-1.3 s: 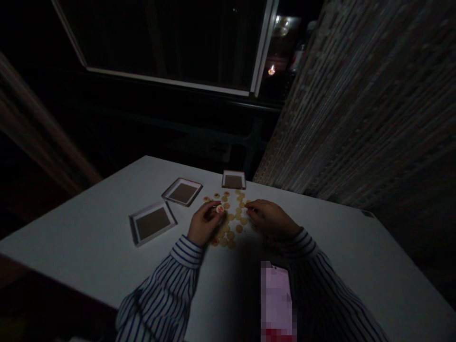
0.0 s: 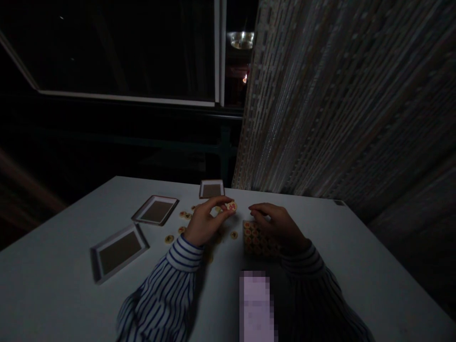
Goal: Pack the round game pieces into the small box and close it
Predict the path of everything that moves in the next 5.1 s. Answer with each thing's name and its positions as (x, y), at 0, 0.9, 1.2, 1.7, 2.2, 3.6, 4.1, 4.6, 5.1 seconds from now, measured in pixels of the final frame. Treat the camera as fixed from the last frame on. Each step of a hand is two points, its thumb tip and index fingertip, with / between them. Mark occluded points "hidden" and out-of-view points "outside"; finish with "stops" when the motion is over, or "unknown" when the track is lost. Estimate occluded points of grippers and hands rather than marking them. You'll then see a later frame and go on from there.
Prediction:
round wooden game piece with red character: (232, 206) (257, 205) (259, 206) stops
left hand: (232, 211)/(231, 200) (257, 208)/(258, 197) (259, 210)/(260, 199) (258, 205)/(260, 205) (256, 204)/(257, 202) (260, 205)/(258, 204) stops
right hand: (254, 212)/(247, 209) (262, 207)/(261, 204) (264, 207)/(263, 205) stops

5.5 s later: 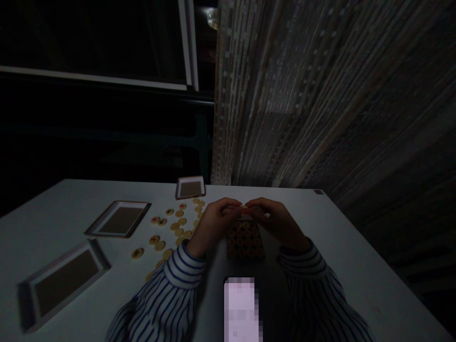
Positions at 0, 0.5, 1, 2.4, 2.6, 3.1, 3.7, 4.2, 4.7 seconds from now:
round wooden game piece with red character: (244, 208) (244, 208) (245, 209) (247, 213) (249, 214) (250, 216) stops
left hand: (243, 209)/(243, 206) (243, 209)/(243, 206) (243, 209)/(244, 206) (246, 213)/(246, 210) (248, 214)/(248, 211) (249, 216)/(249, 214) stops
right hand: (249, 211)/(245, 208) (249, 211)/(245, 208) (250, 210)/(246, 206) (252, 221)/(247, 211) (254, 222)/(249, 212) stops

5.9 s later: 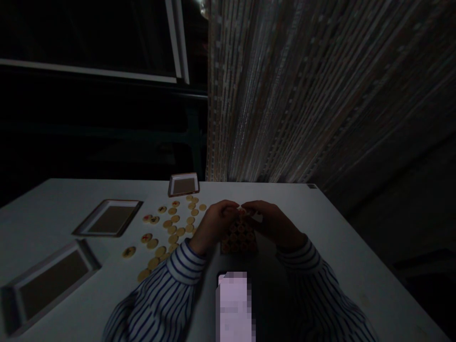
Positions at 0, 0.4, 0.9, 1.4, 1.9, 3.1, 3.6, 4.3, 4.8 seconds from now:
left hand: (240, 212)/(240, 208) (239, 213)/(240, 209) (225, 212)/(227, 207) (225, 217)/(228, 214) stops
right hand: (245, 219)/(241, 209) (244, 220)/(240, 211) (251, 219)/(247, 213) (252, 220)/(248, 216) stops

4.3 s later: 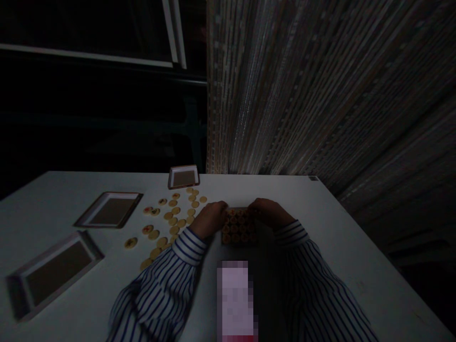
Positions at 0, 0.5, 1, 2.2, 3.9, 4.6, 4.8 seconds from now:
left hand: (227, 211)/(229, 208) (226, 211)/(229, 209) (225, 210)/(227, 205) (219, 240)/(221, 230) (221, 243)/(223, 231) stops
right hand: (252, 212)/(249, 211) (253, 212)/(249, 211) (254, 209)/(252, 206) (254, 224)/(250, 212) unknown

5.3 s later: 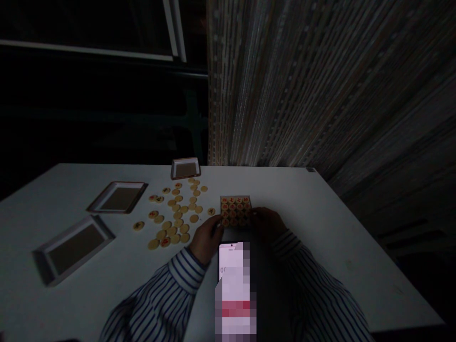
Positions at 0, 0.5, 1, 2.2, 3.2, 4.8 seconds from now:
left hand: (222, 226)/(224, 216) (222, 226)/(224, 216) (221, 226)/(224, 216) (221, 226)/(224, 216) (195, 205)/(196, 197) (166, 171)/(169, 170)
right hand: (252, 214)/(249, 212) (252, 214)/(249, 212) (256, 213)/(252, 209) (254, 215)/(249, 212) (257, 197)/(253, 193) (208, 171)/(208, 177)

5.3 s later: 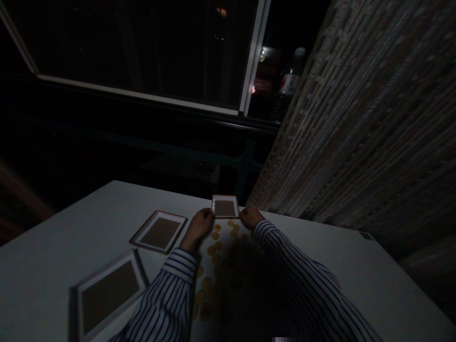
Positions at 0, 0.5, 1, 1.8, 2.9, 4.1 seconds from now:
small box lid: (225, 206) (225, 207) (227, 206) (240, 208) (261, 251) (265, 254)
left hand: (213, 212)/(214, 211) (214, 214)/(215, 211) (215, 211)/(216, 207) (220, 210)/(218, 205) (235, 248)/(235, 246) (240, 259)/(238, 252)
right hand: (241, 214)/(240, 220) (239, 214)/(239, 219) (243, 210)/(241, 218) (265, 212)/(261, 219) (298, 250)/(284, 245) (303, 265)/(294, 250)

